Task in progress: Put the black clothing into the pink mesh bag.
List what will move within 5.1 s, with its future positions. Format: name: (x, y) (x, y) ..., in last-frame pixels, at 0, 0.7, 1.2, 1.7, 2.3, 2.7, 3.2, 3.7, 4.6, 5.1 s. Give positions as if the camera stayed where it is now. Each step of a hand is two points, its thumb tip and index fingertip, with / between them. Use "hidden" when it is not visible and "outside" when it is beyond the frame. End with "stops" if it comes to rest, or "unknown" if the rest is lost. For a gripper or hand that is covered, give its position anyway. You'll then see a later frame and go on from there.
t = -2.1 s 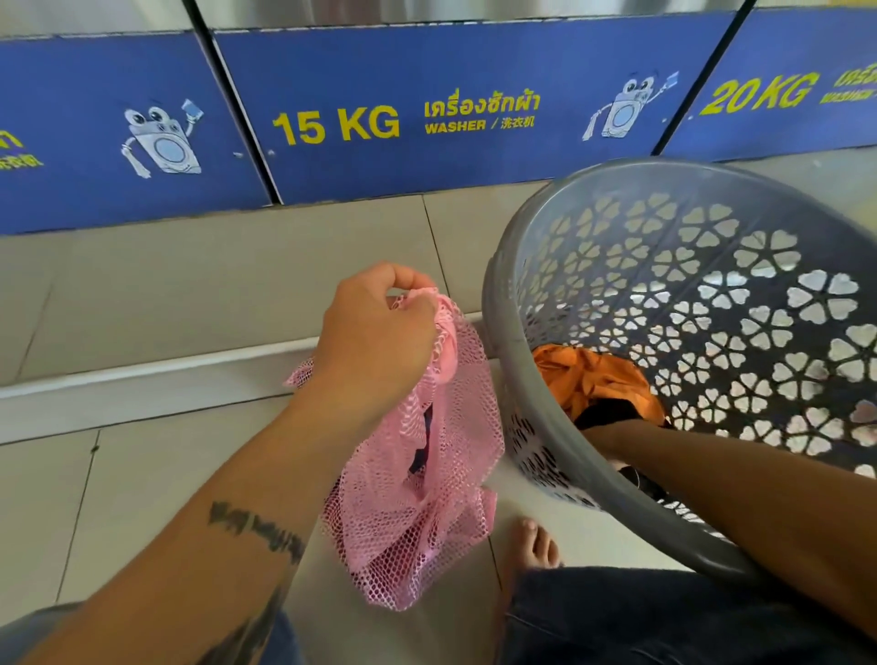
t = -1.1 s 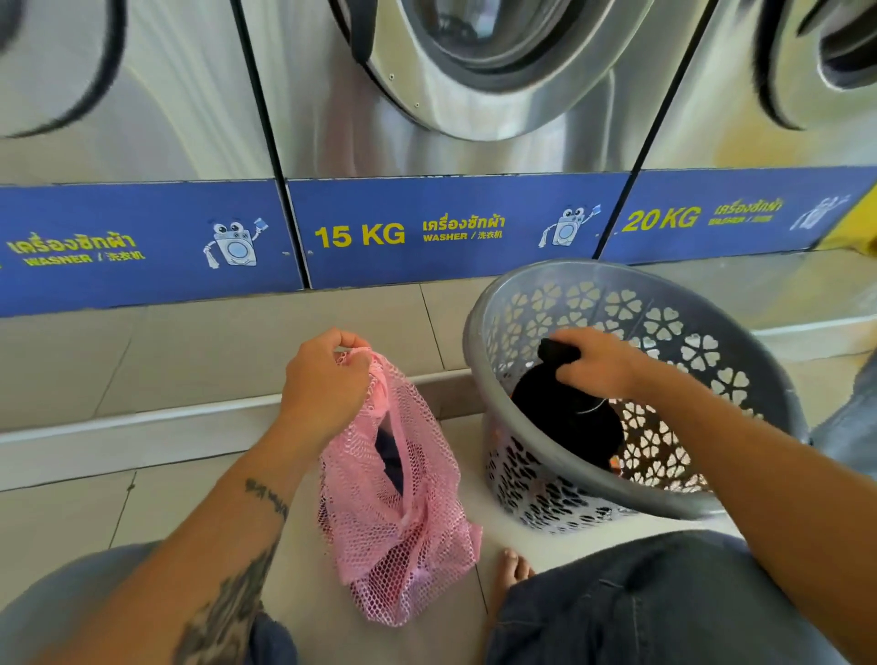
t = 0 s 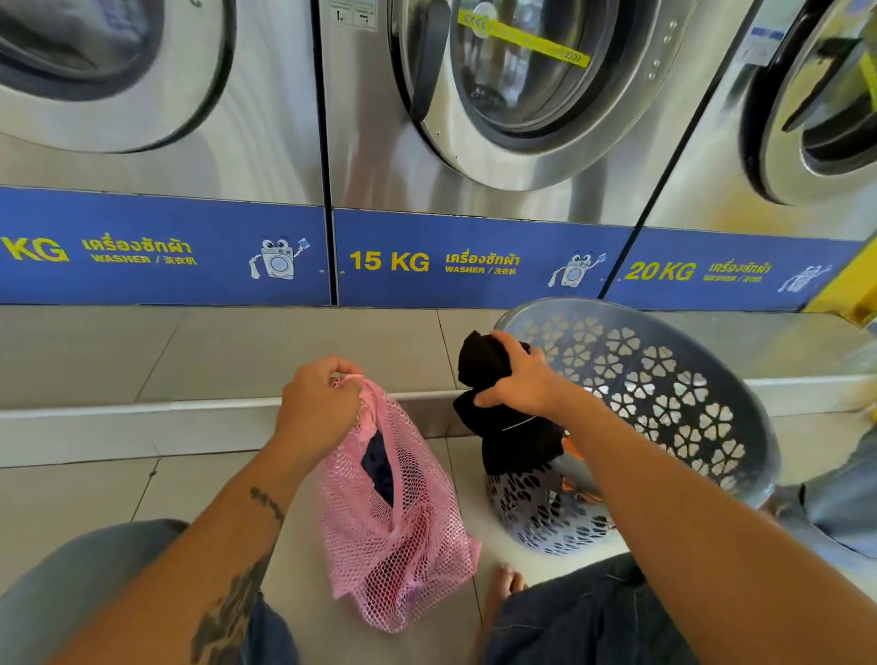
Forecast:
pink mesh laundry bag: (396, 510) (379, 522) (358, 555) (339, 545) (326, 487) (333, 499) (340, 485) (355, 472) (321, 459) (325, 475)
black garment: (507, 411) (506, 415) (453, 417) (452, 427) (430, 469) (412, 493) (406, 513) (387, 497) (312, 463) (345, 483)
left hand: (354, 375)/(366, 374) (333, 381)/(348, 377) (309, 371)/(314, 364) (310, 373)/(317, 366) (308, 374)/(312, 362) (307, 379)/(311, 369) (320, 374)/(326, 365) (325, 364)/(331, 356) (267, 374)/(268, 360) (279, 370)/(283, 357)
right hand: (471, 403)/(491, 338) (494, 388)/(496, 347) (357, 452)/(362, 400) (320, 460)/(337, 400) (332, 479)/(361, 451) (335, 470)/(343, 448) (432, 557)/(438, 483) (430, 511)/(433, 470) (279, 491)/(303, 450) (340, 490)/(354, 467)

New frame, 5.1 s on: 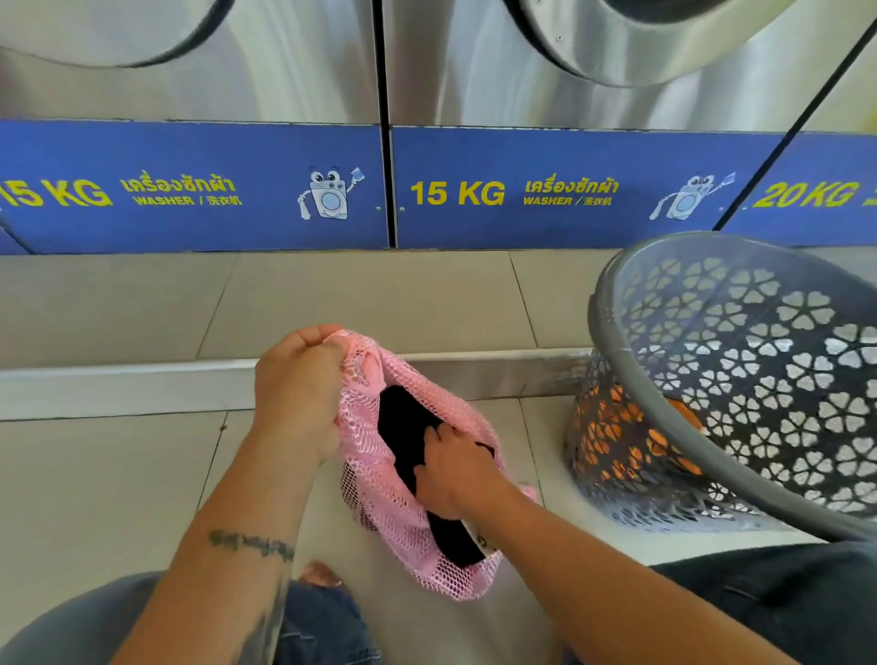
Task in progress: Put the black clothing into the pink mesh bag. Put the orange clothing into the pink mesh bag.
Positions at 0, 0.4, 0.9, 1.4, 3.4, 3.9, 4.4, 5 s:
pink mesh laundry bag: (411, 473) (409, 513) (419, 499) (429, 480) (505, 439) (486, 434) (487, 448) (477, 520)
black garment: (422, 459) (428, 476) (403, 413) (434, 439) (509, 429) (494, 429) (496, 433) (476, 476)
orange garment: (644, 433) (644, 433) (644, 433) (644, 433) hidden hidden (637, 443) (613, 270)
left hand: (348, 343)/(352, 327) (349, 370)/(352, 356) (343, 338)/(347, 326) (365, 324)/(370, 311) (483, 336)/(493, 332) (473, 338)/(483, 336) (467, 328)/(477, 325) (413, 372)/(423, 356)
right hand: (417, 469)/(430, 441) (438, 555)/(443, 483) (371, 461)/(362, 416) (456, 498)/(435, 440) unknown

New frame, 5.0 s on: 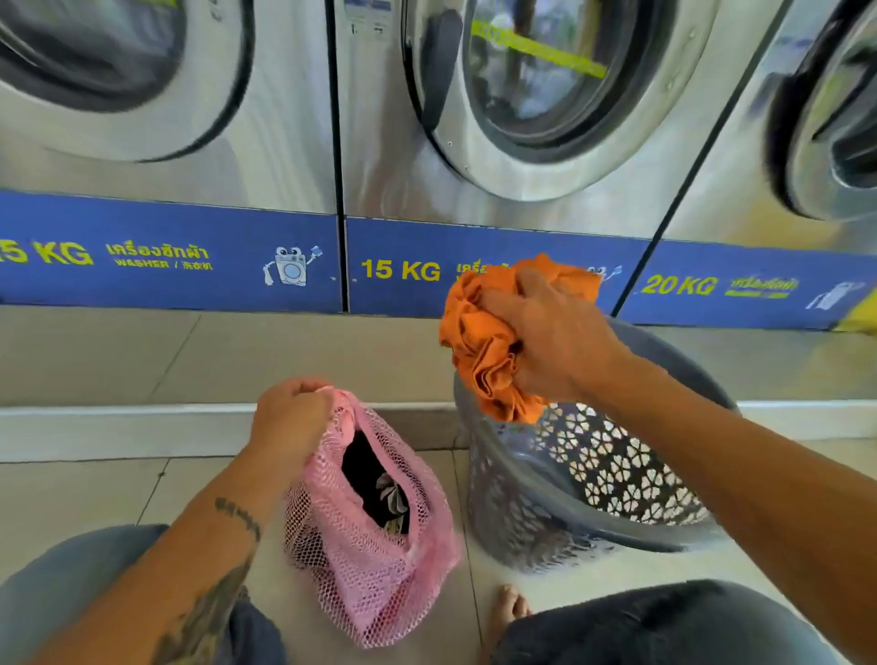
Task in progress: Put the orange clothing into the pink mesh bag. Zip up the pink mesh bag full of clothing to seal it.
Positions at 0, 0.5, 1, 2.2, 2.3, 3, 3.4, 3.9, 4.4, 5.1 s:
pink mesh laundry bag: (373, 524) (335, 584) (303, 546) (297, 516) (298, 511) (331, 528) (351, 533) stops
black garment: (375, 487) (335, 464) (293, 441) hidden hidden (368, 481) (386, 493) (383, 507) (375, 504) (372, 509)
orange garment: (504, 332) (328, 481) (349, 505) (327, 485) (316, 474) (317, 484) (335, 496) (340, 495) (340, 496) (332, 498)
left hand: (330, 399)/(340, 388) (284, 412)/(287, 396) (267, 412)/(271, 399) (232, 388)/(234, 373) (228, 386)/(230, 371) (281, 422)/(290, 408) (299, 444)/(324, 420) (296, 425)/(319, 403) (299, 430)/(325, 407) (303, 458)/(314, 460)
right hand: (494, 354)/(478, 308) (330, 520)/(312, 465) (315, 517)/(308, 474) (337, 544)/(336, 525) (324, 533)/(315, 521) (379, 462)/(361, 430) (382, 455)/(363, 412) (404, 499)/(387, 477) (409, 541)/(378, 523) (384, 492)/(373, 502)

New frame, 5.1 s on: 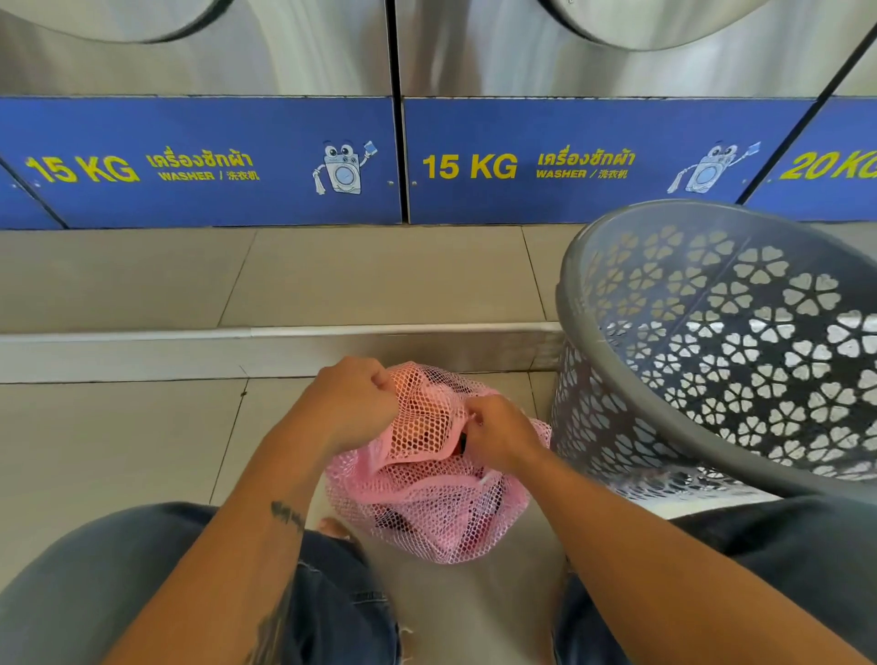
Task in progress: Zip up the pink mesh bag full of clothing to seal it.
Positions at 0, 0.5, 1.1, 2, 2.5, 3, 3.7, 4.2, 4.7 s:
pink mesh laundry bag: (436, 469) (439, 470) (444, 492) (458, 479) (454, 495) (452, 497) (452, 500) (435, 466) (443, 477)
black garment: (462, 444) (478, 431) (488, 461) (488, 474) hidden hidden hidden hidden hidden
orange garment: (418, 432) (424, 437) (426, 460) (460, 444) hidden hidden hidden hidden (381, 490)
left hand: (387, 393)/(399, 395) (380, 350)/(397, 307) (339, 375)/(354, 370) (410, 381)/(417, 365) (452, 392)/(441, 388) (431, 385)/(430, 381) (446, 390)/(431, 391) (335, 341)/(331, 334) (365, 342)/(386, 342)
right hand: (469, 423)/(458, 433) (473, 353)/(479, 360) (530, 402)/(522, 400) (465, 366)/(444, 370) (451, 382)/(452, 384) (440, 378)/(430, 373) (449, 391)/(444, 385) (488, 403)/(475, 406) (482, 409)/(474, 412)

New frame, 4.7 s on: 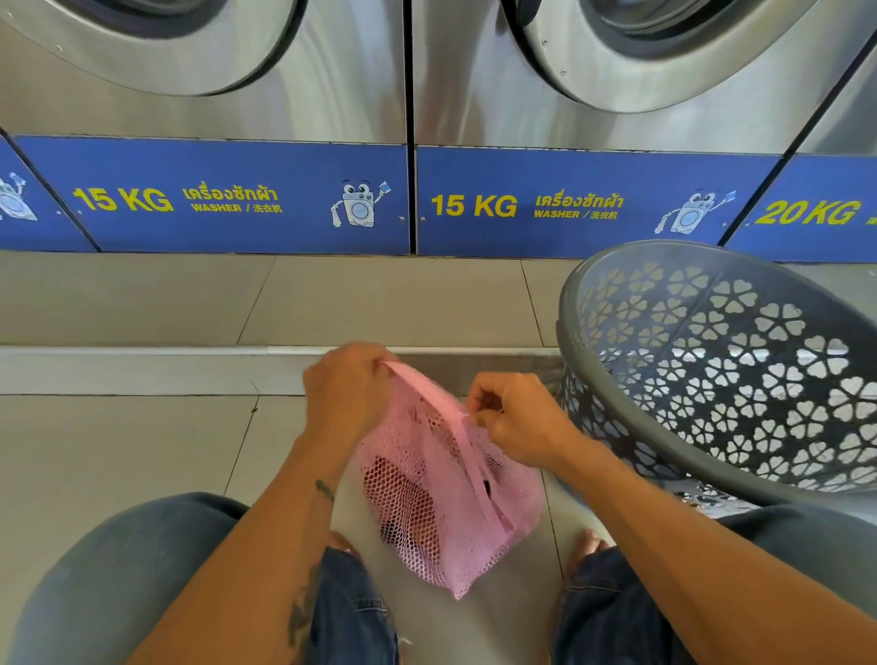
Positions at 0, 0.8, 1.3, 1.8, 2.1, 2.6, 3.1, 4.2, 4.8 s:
orange garment: (391, 491) (409, 517) (421, 534) (420, 542) (419, 536) (416, 538) (397, 524) stops
left hand: (380, 356)/(398, 357) (386, 368)/(405, 362) (448, 408)/(460, 348) (453, 419)/(464, 418) (411, 397)/(432, 385) (494, 437)/(489, 426) (475, 401)/(474, 406) (454, 425)/(472, 392) (462, 427)/(477, 391)
right hand: (483, 419)/(476, 421) (513, 432)/(498, 435) (493, 425)/(491, 423) (486, 428)/(488, 430) (485, 444)/(480, 447) (502, 408)/(500, 401) (483, 397)/(482, 397) (489, 399)/(464, 393) (483, 413)/(470, 406)

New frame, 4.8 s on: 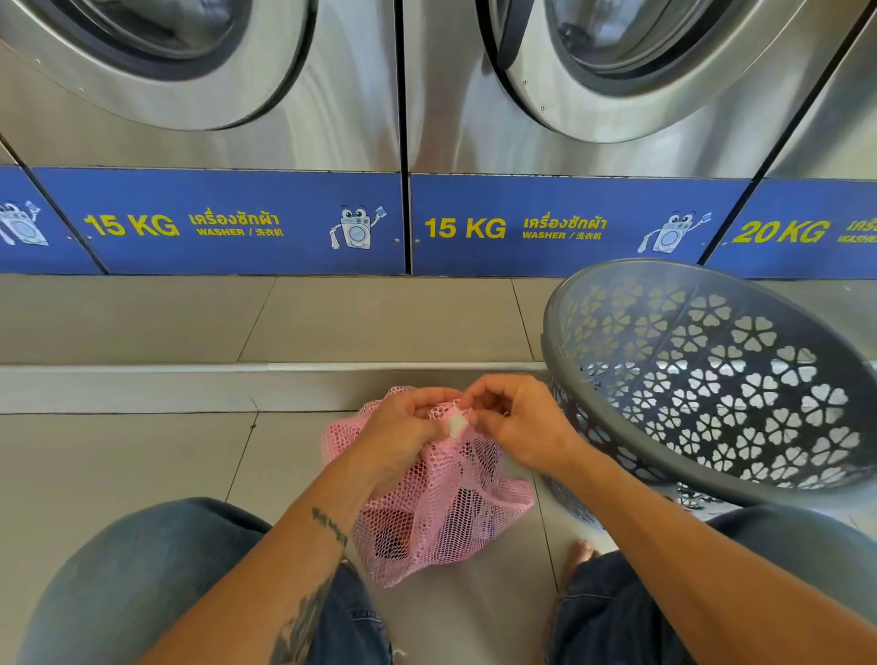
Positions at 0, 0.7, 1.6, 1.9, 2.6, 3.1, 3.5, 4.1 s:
pink mesh laundry bag: (432, 491) (428, 491) (403, 465) (400, 485) (401, 488) stops
orange garment: (389, 528) (387, 529) (381, 472) (311, 467) (305, 469) (309, 467) (309, 474) (315, 475)
left hand: (453, 434)/(466, 399) (452, 432)/(458, 393) (440, 356)/(456, 324) (432, 395)/(436, 395) (431, 399)/(446, 402) (428, 402)/(450, 401) (446, 394)/(439, 395) (456, 402)/(457, 407)
right hand: (472, 420)/(459, 413) (473, 409)/(461, 400) (458, 368)/(461, 370) (458, 380)/(454, 381) (459, 405)/(456, 399) (452, 408)/(448, 403) (458, 404)/(456, 401) (460, 418)/(471, 396)

